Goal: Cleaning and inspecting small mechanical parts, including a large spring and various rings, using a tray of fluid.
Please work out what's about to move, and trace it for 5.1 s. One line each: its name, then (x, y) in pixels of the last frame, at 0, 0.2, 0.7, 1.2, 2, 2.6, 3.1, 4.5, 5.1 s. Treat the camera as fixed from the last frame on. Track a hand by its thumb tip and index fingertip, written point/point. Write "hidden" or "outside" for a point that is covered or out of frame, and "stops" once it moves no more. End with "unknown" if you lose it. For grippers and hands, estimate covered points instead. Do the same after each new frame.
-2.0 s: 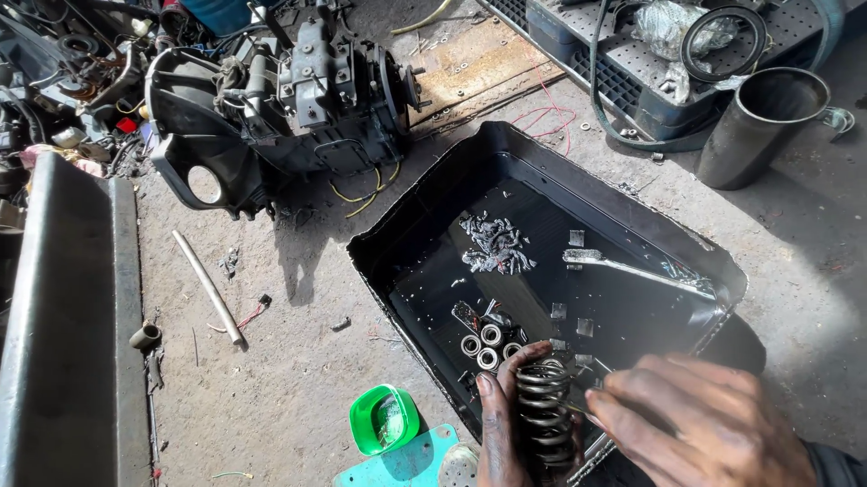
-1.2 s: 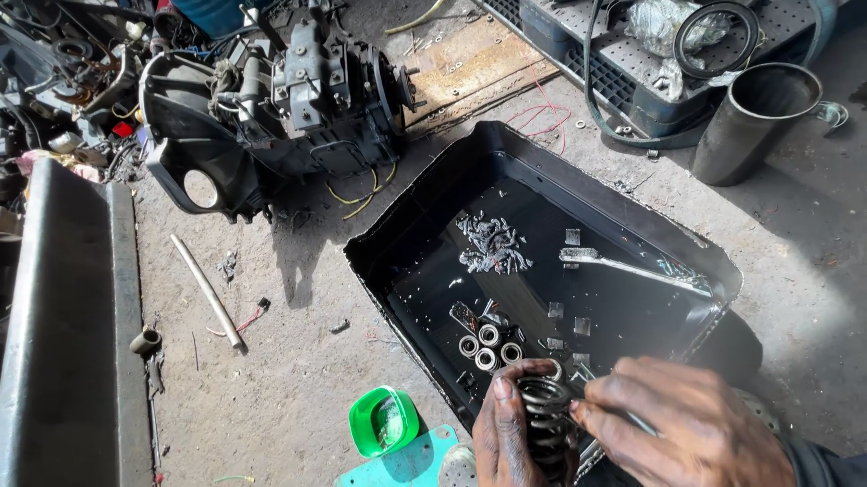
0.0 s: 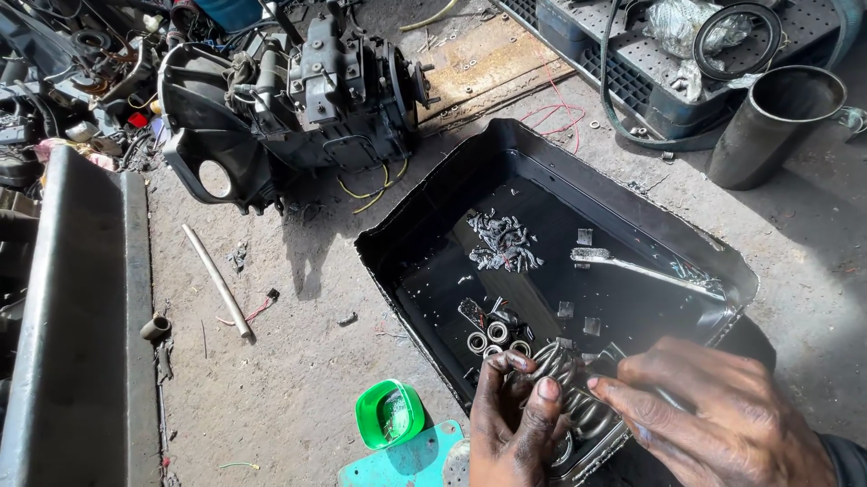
large metal coil spring: (566, 390) (569, 384) (563, 392) (555, 389) (578, 385) (557, 374) (564, 371) hidden (604, 319)
dark folded sandpaper piece: (610, 368) (609, 357) (588, 351) (593, 369) (601, 321) (598, 339) (616, 303) (774, 188) (671, 255)
left hand: (552, 379)/(531, 367) (559, 385)/(530, 384) (570, 390)/(545, 345) (572, 389)/(545, 351) (577, 394)/(548, 352) (567, 387)/(540, 344) (566, 387)/(542, 345) (608, 320)/(607, 310) (585, 285)/(612, 311)
right hand: (624, 421)/(597, 384) (630, 408)/(596, 383) (628, 408)/(598, 390) (627, 422)/(599, 403) (626, 388)/(603, 368) (635, 403)/(610, 381) (645, 363)/(619, 332) (798, 250)/(782, 204) (705, 310)/(671, 267)

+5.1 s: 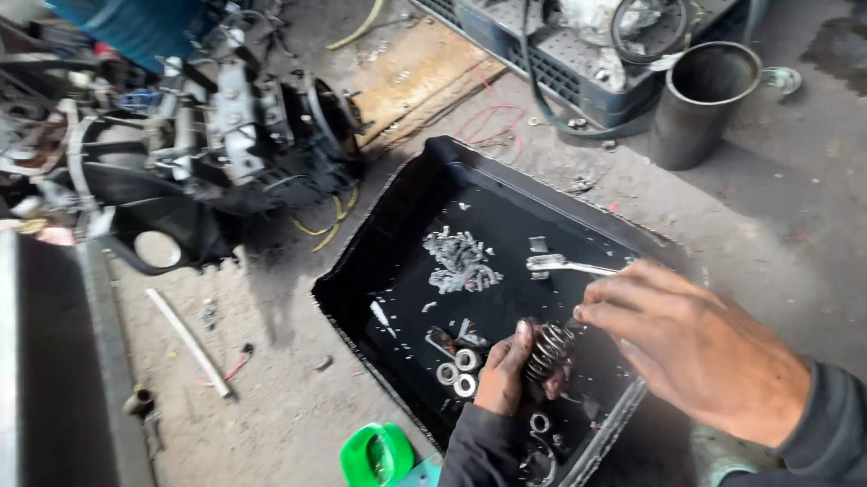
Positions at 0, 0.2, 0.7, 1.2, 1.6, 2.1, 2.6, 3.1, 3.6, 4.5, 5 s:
large metal coil spring: (547, 354) (527, 368) (482, 443) (476, 447) (462, 449) (461, 460) (467, 452) (462, 448) (479, 466) (462, 451) (472, 463)
dark folded sandpaper piece: (573, 306) (555, 322) (511, 387) (511, 382) (506, 421) (497, 423) (501, 405) (500, 395) (494, 365) (488, 392) (495, 366)
left hand: (522, 321)/(557, 342) (517, 368)/(537, 353) (514, 460)/(487, 398) (506, 469)/(473, 404) (489, 467)/(459, 404) (494, 466)/(466, 413) (493, 478)/(463, 415) (490, 477)/(464, 412) outside/(473, 426) (489, 482)/(458, 419) outside/(465, 425)
right hand: (626, 352)/(585, 310) (592, 386)/(550, 341) (549, 470)/(503, 412) (544, 469)/(506, 418) outside/(480, 442) (530, 480)/(483, 438) (536, 465)/(486, 436) (537, 468)/(487, 427) (549, 443)/(478, 393) outside/(475, 451) (541, 449)/(490, 402)

